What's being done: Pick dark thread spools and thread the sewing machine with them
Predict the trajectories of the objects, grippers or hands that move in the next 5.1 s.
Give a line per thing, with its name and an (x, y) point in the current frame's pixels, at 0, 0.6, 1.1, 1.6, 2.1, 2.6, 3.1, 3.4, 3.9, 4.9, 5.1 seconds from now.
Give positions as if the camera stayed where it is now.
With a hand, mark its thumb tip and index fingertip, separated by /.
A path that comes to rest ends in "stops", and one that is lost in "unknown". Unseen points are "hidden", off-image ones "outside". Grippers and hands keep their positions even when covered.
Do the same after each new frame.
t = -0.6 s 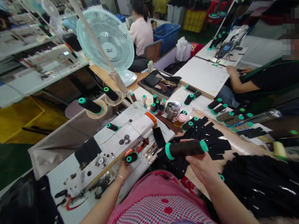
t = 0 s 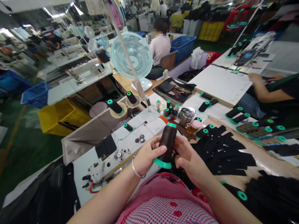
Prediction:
dark thread spool on green cone: (167, 146) (148, 145) (148, 157) (148, 157) (149, 155) (158, 157) (164, 156) (159, 150) (144, 167) (138, 166) (138, 166)
dark brown thread spool on green cone: (235, 192) (235, 192) (235, 192) (235, 192) (235, 192) (235, 192) (235, 192) (235, 192) (228, 187) (197, 164) (183, 167)
left hand: (170, 149)/(171, 140) (152, 152)/(155, 141) (154, 164)/(154, 147) (149, 167)/(147, 137) (151, 150)/(153, 139) (159, 150)/(162, 143) (157, 145)/(168, 143) (154, 143)/(162, 138) (146, 171)/(147, 161) (131, 175)/(131, 169) (133, 171)/(137, 163)
right hand: (176, 159)/(173, 139) (166, 164)/(162, 167) (174, 163)/(169, 144) (171, 167)/(165, 153) (183, 175)/(182, 182) (178, 169)/(178, 176) (178, 160)/(179, 168) (202, 166)/(197, 165) unknown

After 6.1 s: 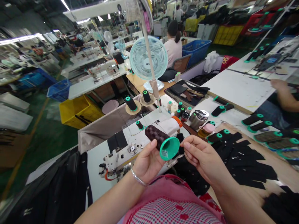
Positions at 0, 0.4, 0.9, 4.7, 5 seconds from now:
left hand: (158, 140)/(165, 141) (152, 141)/(164, 138) (152, 138)/(163, 135) unknown
right hand: (184, 143)/(184, 147) (178, 148)/(178, 152) (175, 146)/(173, 150) (241, 117)/(244, 118) (222, 126)/(221, 132)

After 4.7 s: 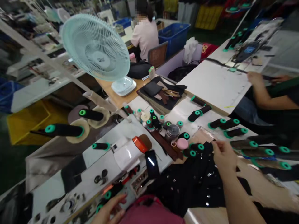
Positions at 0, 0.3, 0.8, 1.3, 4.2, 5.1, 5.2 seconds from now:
dark thread spool on green cone: (113, 191) (113, 191) (113, 191) (115, 191) outside (37, 159) (47, 141)
dark thread spool on green cone: (100, 206) (100, 206) (100, 206) (96, 216) outside outside outside
right hand: (213, 143)/(216, 142) (185, 170)/(185, 176) (149, 189)/(143, 180) outside/(93, 213) outside outside outside/(12, 154)

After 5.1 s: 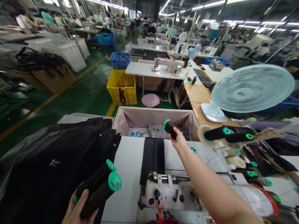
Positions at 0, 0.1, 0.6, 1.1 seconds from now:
dark thread spool on green cone: (170, 129) (181, 121) hidden hidden
dark thread spool on green cone: (112, 180) (104, 170) (130, 160) (149, 152)
dark brown thread spool on green cone: (119, 197) (109, 184) (143, 163) hidden
right hand: (175, 128)/(176, 128) (181, 121)/(183, 121) (145, 158)/(143, 156) (170, 123)/(167, 126)

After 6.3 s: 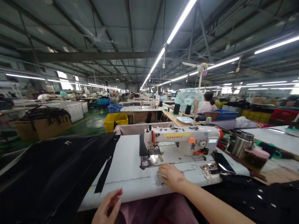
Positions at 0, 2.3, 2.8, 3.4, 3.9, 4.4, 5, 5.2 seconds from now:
small thread snips: hidden hidden hidden (183, 160) (179, 157) (156, 153) (155, 151) (156, 154)
left hand: (124, 194)/(125, 186) outside outside (148, 161)/(150, 161) (152, 147)/(152, 146) stops
right hand: (164, 178)/(158, 173) outside outside (197, 198)/(196, 200) (182, 160)/(179, 158) (155, 153)/(158, 154) (154, 153)/(155, 154) (156, 157)/(159, 156)

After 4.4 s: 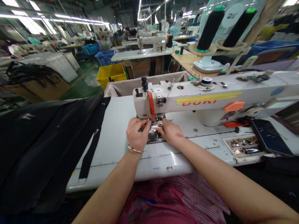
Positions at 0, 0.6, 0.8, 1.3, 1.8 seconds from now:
small thread snips: (158, 127) (157, 124) (158, 131) (166, 147) (167, 162)
left hand: (149, 122)/(149, 122) (149, 122)/(149, 122) (147, 126)/(146, 128) (143, 118)/(143, 113) (148, 119)/(148, 119)
right hand: (157, 127)/(161, 126) (155, 127)/(158, 126) (158, 135)/(162, 133) (159, 146)/(160, 154) (157, 157)/(159, 167)

